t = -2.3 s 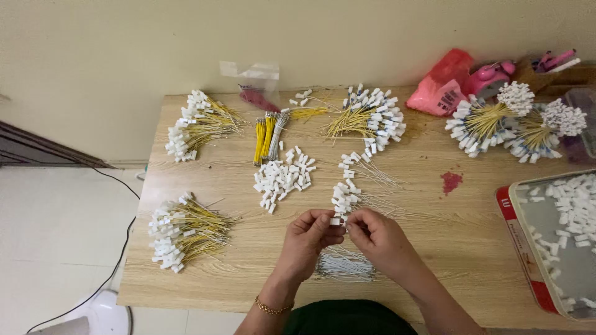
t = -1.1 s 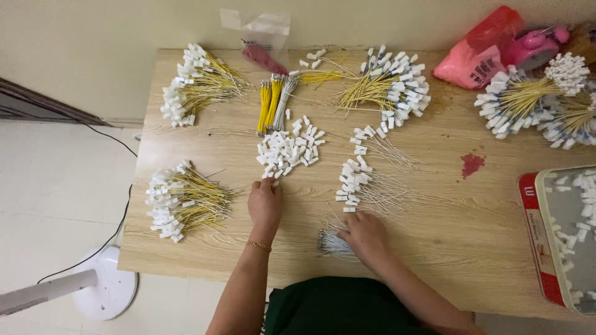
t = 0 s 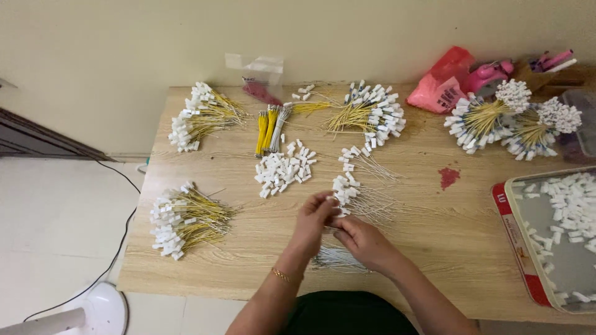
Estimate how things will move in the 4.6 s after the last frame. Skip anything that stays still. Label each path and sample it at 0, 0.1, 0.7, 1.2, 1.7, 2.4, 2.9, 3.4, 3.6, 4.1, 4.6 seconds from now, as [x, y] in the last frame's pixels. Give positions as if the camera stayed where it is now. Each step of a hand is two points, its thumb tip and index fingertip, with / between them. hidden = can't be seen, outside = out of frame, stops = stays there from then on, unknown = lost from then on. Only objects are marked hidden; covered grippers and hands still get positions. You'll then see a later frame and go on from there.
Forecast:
small bunch of white wires: [332, 228] [335, 227] [358, 202] [365, 204] [366, 209] [365, 210] [358, 212] [356, 206] [358, 199] [355, 197] [364, 213]
white plastic connector: [330, 198] [334, 201] [342, 199] [346, 203] [334, 198] [344, 205] [345, 207] hidden hidden hidden hidden
white plastic connector: hidden hidden hidden hidden hidden hidden hidden hidden hidden [302, 191] [335, 201]
left hand: [331, 202]/[333, 194] [334, 204]/[336, 197] [336, 202]/[340, 196] [340, 203]/[345, 205] [326, 197]/[332, 187] [334, 202]/[340, 202] [337, 204]/[341, 205] [299, 196]/[290, 189] [283, 194]/[278, 187] [308, 194]/[307, 189] [324, 198]/[328, 191]
right hand: [336, 233]/[331, 226] [338, 232]/[334, 227] [358, 208]/[353, 208] [356, 210]/[352, 207] [352, 212]/[350, 208] [355, 216]/[355, 208] [352, 217]/[355, 210] [357, 208]/[354, 204] [360, 201]/[358, 197] [348, 204]/[345, 204] [352, 215]/[351, 208]

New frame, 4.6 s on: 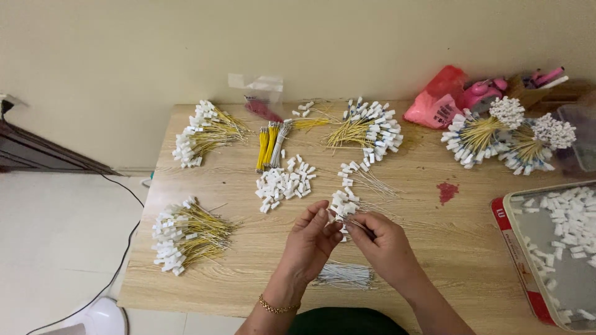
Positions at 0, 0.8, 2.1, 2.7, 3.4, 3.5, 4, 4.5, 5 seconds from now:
small bunch of white wires: [360, 226] [368, 222] [356, 214] [350, 225] [360, 229] [363, 230] [359, 234] [357, 235] [349, 236]
white plastic connector: hidden hidden hidden hidden [330, 225] [331, 227] [332, 228] [333, 232] [332, 239]
left hand: [322, 212]/[326, 205] [333, 214]/[337, 205] [275, 216]/[271, 210] [297, 238]/[292, 234] [332, 231]/[331, 220] [334, 233]/[332, 223] [334, 235]/[333, 224] [335, 237]/[335, 228] [333, 241]/[334, 235]
right hand: [349, 229]/[348, 222] [356, 226]/[358, 218] [355, 221]/[355, 211] [344, 229]/[341, 237] [352, 235]/[351, 227] [354, 235]/[355, 226] [348, 238]/[349, 229] [349, 240]/[351, 235] [344, 240]/[345, 237]

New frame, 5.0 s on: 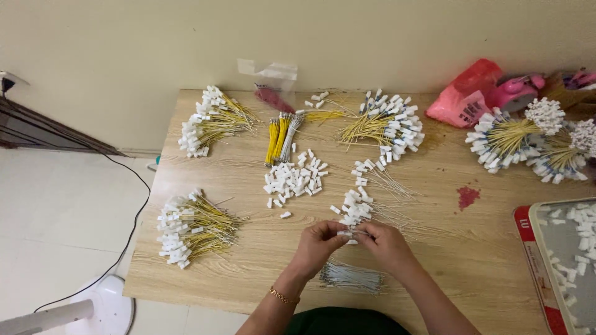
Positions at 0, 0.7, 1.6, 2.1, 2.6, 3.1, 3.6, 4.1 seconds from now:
small bunch of white wires: [362, 232] [372, 213] [381, 222] [373, 221] [368, 218] [373, 210] [376, 221] [384, 223]
white plastic connector: [285, 215] [308, 209] [358, 219] [358, 215] hidden hidden hidden hidden
white plastic connector: hidden hidden hidden hidden hidden hidden [341, 207] [357, 214]
left hand: [346, 236]/[347, 230] [311, 212]/[307, 205] [346, 210]/[350, 205] [348, 212]/[351, 209] [301, 204]/[291, 199] [279, 206]/[272, 198] [342, 211]/[341, 199] [351, 218]/[353, 209]
right hand: [357, 236]/[358, 232] [366, 216]/[362, 214] [373, 228]/[374, 219] [366, 225]/[369, 219] [367, 220]/[368, 217] [370, 218]/[375, 211] [364, 224]/[361, 217] [369, 224]/[370, 217]

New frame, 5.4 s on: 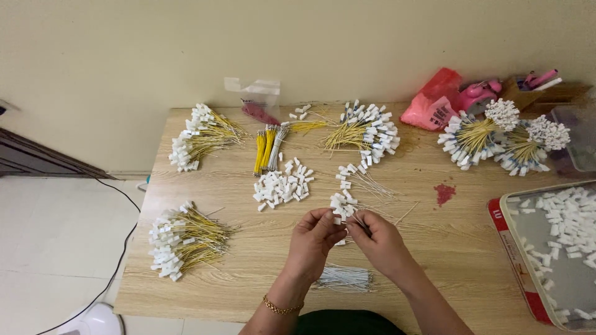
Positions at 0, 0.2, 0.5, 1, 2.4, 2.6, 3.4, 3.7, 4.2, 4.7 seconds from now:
small bunch of white wires: [360, 223] [358, 224] [353, 225] [346, 226] [357, 210] [360, 212] [364, 221] [365, 221] [360, 224] [354, 228]
white plastic connector: hidden hidden hidden hidden hidden [259, 216] [332, 218] [333, 219] [333, 221] [341, 228]
left hand: [328, 215]/[333, 214] [329, 217]/[332, 216] [333, 219]/[334, 220] [325, 219]/[329, 221] [260, 214]/[257, 211] [260, 217]/[258, 215] [332, 224]/[333, 212] [333, 225]/[335, 213] [330, 223]/[333, 214] [336, 229]/[339, 223]
right hand: [350, 227]/[349, 225] [348, 228]/[352, 228] [347, 230]/[351, 227] [338, 228]/[345, 230] [360, 217]/[357, 207] [356, 216]/[355, 214] [353, 225]/[354, 220] [354, 228]/[355, 220] [350, 229]/[348, 220] [348, 234]/[353, 231]

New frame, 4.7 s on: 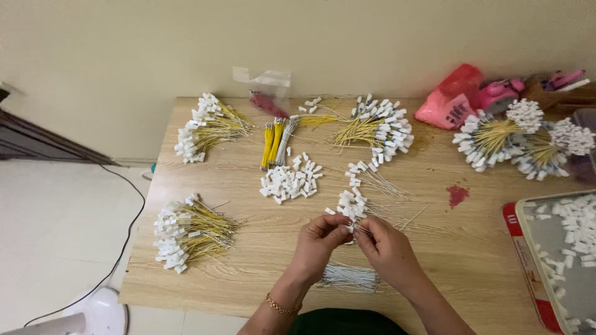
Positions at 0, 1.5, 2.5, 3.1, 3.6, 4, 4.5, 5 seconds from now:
white plastic connector: hidden hidden hidden hidden hidden hidden [324, 211] [343, 216]
left hand: [344, 229]/[347, 223] [346, 223]/[350, 222] [339, 221]/[345, 218] [340, 221]/[345, 219] [335, 217]/[335, 214] [285, 208]/[285, 201] [329, 215]/[328, 203] [337, 215]/[340, 206]
right hand: [357, 235]/[362, 231] [358, 230]/[360, 230] [363, 229]/[363, 229] [360, 230]/[360, 225] [351, 226]/[351, 229] [368, 221]/[365, 214] [356, 226]/[354, 221] [362, 226]/[365, 222]

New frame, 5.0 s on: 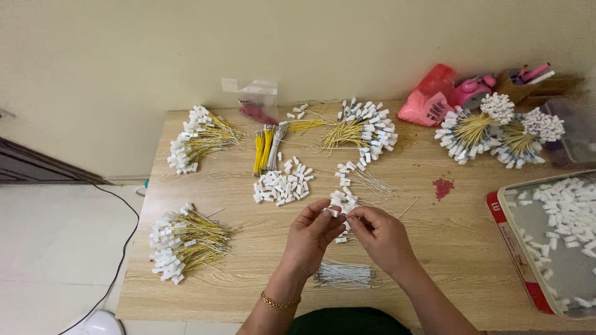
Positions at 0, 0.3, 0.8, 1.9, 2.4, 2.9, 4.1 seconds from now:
left hand: [325, 211]/[329, 203] [326, 211]/[329, 203] [330, 214]/[332, 206] [349, 208]/[347, 201] [311, 246]/[309, 236] [303, 262]/[302, 252] [303, 268]/[301, 256]
right hand: [349, 220]/[352, 216] [349, 222]/[351, 220] [352, 220]/[353, 219] [393, 234]/[384, 230] [384, 228]/[381, 221] [352, 212]/[355, 205] [334, 276]/[338, 267]

